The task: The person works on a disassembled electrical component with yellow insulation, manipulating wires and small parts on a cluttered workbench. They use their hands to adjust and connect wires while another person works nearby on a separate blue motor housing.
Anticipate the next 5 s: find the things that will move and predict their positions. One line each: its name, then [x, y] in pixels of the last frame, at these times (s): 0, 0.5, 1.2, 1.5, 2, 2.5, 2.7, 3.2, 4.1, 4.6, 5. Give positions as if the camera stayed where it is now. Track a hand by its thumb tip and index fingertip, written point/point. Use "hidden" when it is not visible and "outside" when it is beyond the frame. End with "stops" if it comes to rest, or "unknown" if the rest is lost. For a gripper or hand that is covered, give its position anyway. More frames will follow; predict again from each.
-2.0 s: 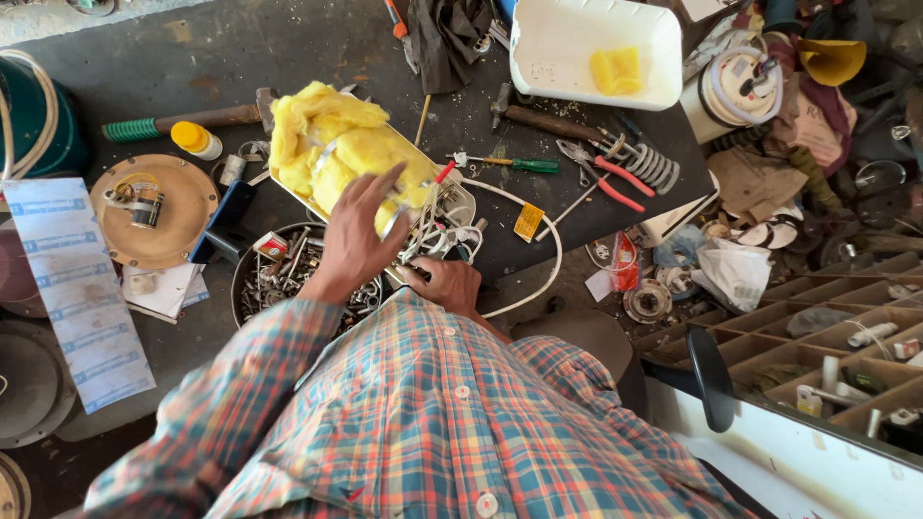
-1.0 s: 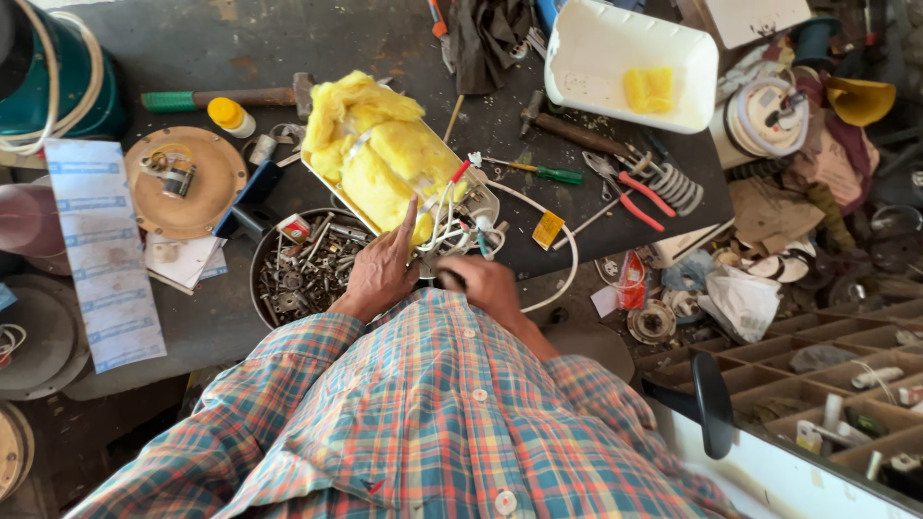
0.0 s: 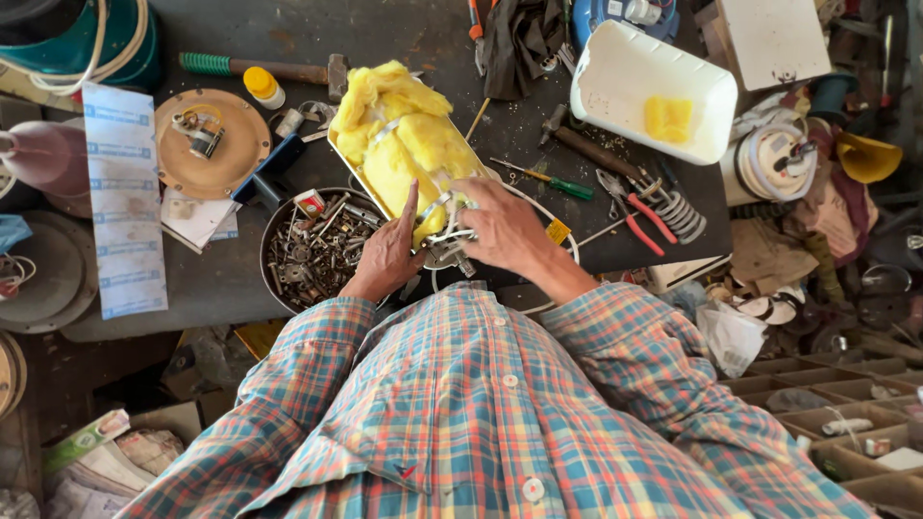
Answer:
water heater assembly with yellow insulation: [412, 161] [401, 145] [385, 118] [384, 122] [383, 127] [388, 135] [390, 140] stops
left hand: [424, 253]/[409, 181] [415, 245]/[388, 169] [401, 214]/[372, 148] [396, 218]/[368, 154] [389, 216]/[372, 160] [388, 225]/[377, 169] [387, 226]/[378, 170] [397, 247]/[382, 181] [388, 244]/[371, 177] [393, 241]/[377, 174] [387, 248]/[364, 176]
right hand: [462, 241]/[466, 228] [442, 227]/[453, 223] [463, 181]/[458, 174] [455, 156]/[443, 152] [445, 151]/[436, 143] [446, 140]/[446, 130] [493, 126]/[486, 127] [558, 205]/[556, 193] [587, 220]/[591, 211] [518, 170]/[513, 154] [496, 158]/[488, 151]

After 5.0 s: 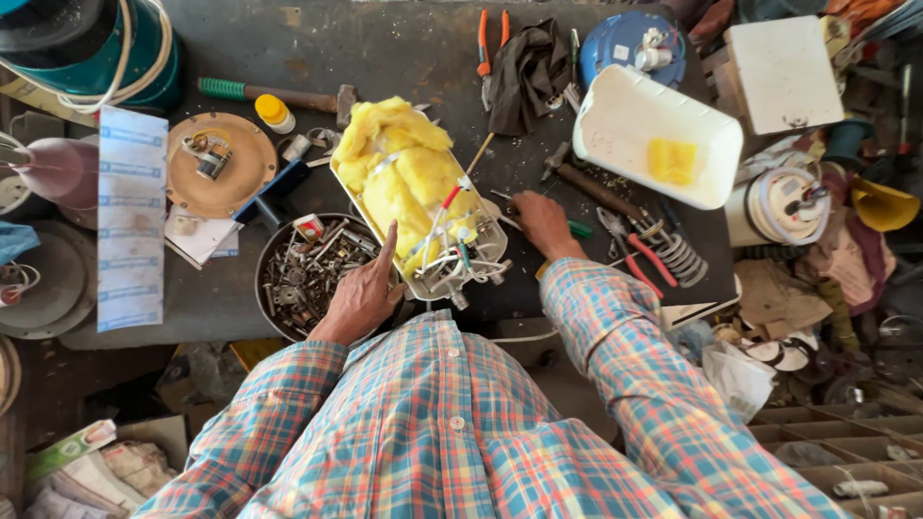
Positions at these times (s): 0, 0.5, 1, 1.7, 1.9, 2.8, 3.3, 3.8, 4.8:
water heater assembly with yellow insulation: [412, 193] [415, 197] [416, 201] [432, 193] stops
left hand: [404, 289]/[387, 222] [381, 293]/[372, 232] [422, 299]/[409, 301] [459, 303]/[455, 300] [435, 290]/[432, 291] [405, 278]/[407, 277] stops
right hand: [514, 208]/[506, 200] [511, 204]/[509, 196] [514, 289]/[510, 277] [545, 256]/[541, 245] [510, 278]/[505, 267] [480, 282]/[484, 274] [480, 281]/[487, 274] [477, 282]/[487, 274] [477, 275]/[509, 263]

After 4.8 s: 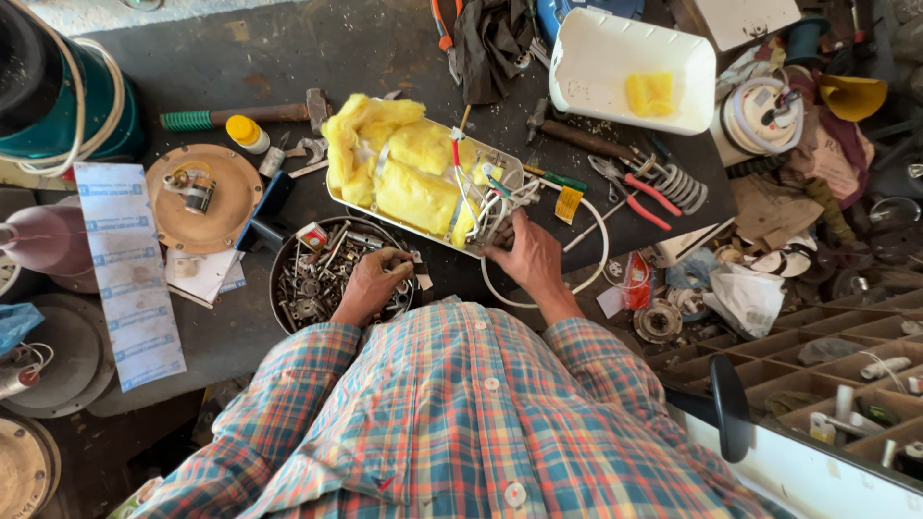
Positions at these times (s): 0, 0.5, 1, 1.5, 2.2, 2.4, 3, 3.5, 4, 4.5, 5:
left hand: [411, 266]/[412, 261] [411, 264]/[410, 259] [411, 262]/[411, 259] [411, 263]/[410, 257] [475, 248]/[437, 246] [489, 232]/[448, 223] [474, 227]/[460, 209] [481, 231]/[458, 226] stops
right hand: [481, 247]/[509, 228] [480, 245]/[510, 196] [480, 239]/[504, 196] [477, 254]/[509, 197] [489, 256]/[490, 253] [488, 245]/[479, 255] [481, 236]/[472, 246] [482, 241]/[479, 237] [484, 241]/[478, 239] [483, 245]/[478, 246] [489, 238]/[479, 251]

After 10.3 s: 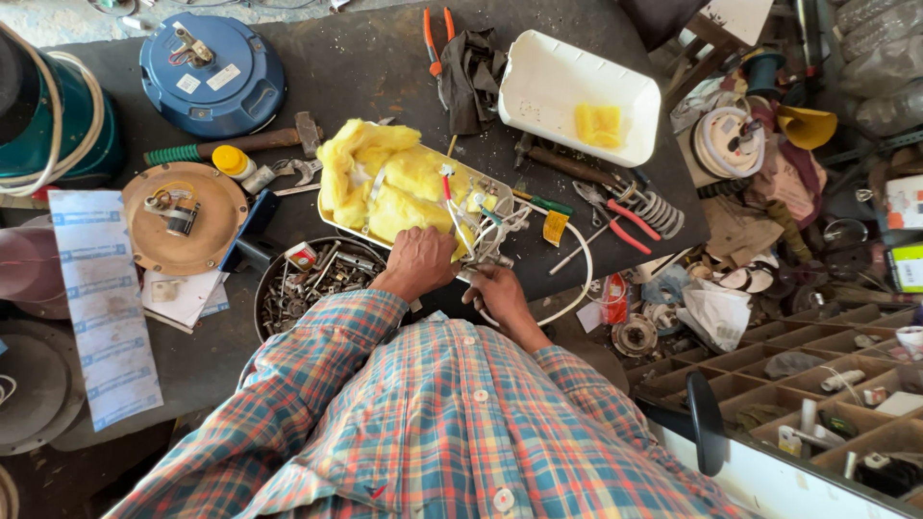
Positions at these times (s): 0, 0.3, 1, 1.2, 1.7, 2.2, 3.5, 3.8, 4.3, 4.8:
water heater assembly with yellow insulation: [412, 189] [414, 188] [413, 188] [413, 189] [414, 190] [415, 190] [372, 228] [377, 228] [386, 218] [395, 214]
left hand: [458, 267]/[444, 253] [457, 267]/[444, 255] [461, 266]/[448, 248] [459, 265]/[446, 251] [461, 266]/[447, 250] [461, 266]/[447, 252] [421, 306]/[402, 304] [423, 305]/[408, 299] [431, 293]/[419, 281] [438, 321]/[424, 317]
right hand: [467, 273]/[459, 270] [471, 267]/[463, 266] [471, 265]/[461, 266] [473, 267]/[464, 269] [472, 266]/[464, 267] [473, 269]/[464, 270] [431, 308]/[428, 310] [436, 307]/[433, 308] [452, 296]/[445, 298] [545, 264]/[542, 258]

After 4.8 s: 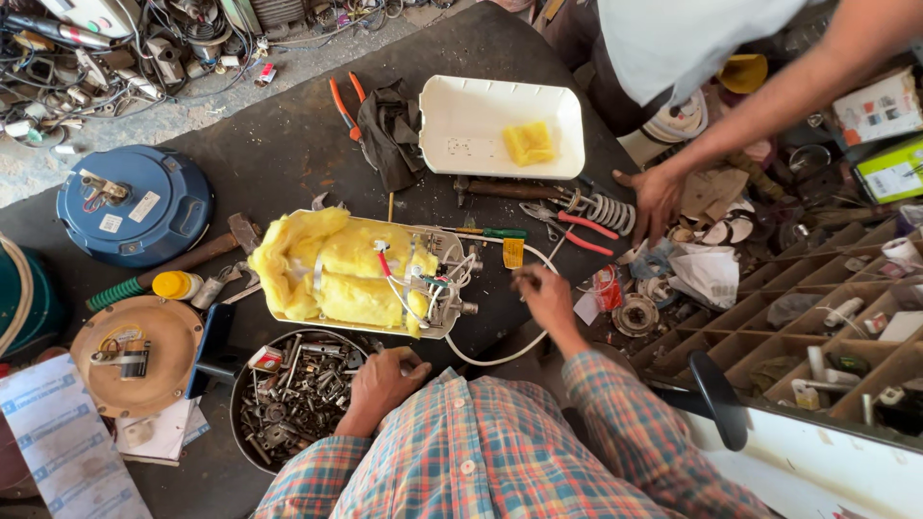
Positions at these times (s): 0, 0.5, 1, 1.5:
water heater assembly with yellow insulation: [358, 271] [335, 290] [306, 297] [305, 292]
white power cord with plug and yellow tag: [528, 346] [547, 309] [582, 252] [583, 252]
left hand: [428, 365]/[414, 363] [416, 346]/[402, 330] [378, 359]/[366, 345] [465, 346]/[447, 329]
right hand: [519, 277]/[515, 271] [511, 264]/[505, 247] [552, 213]/[539, 206] [552, 243]/[544, 250]

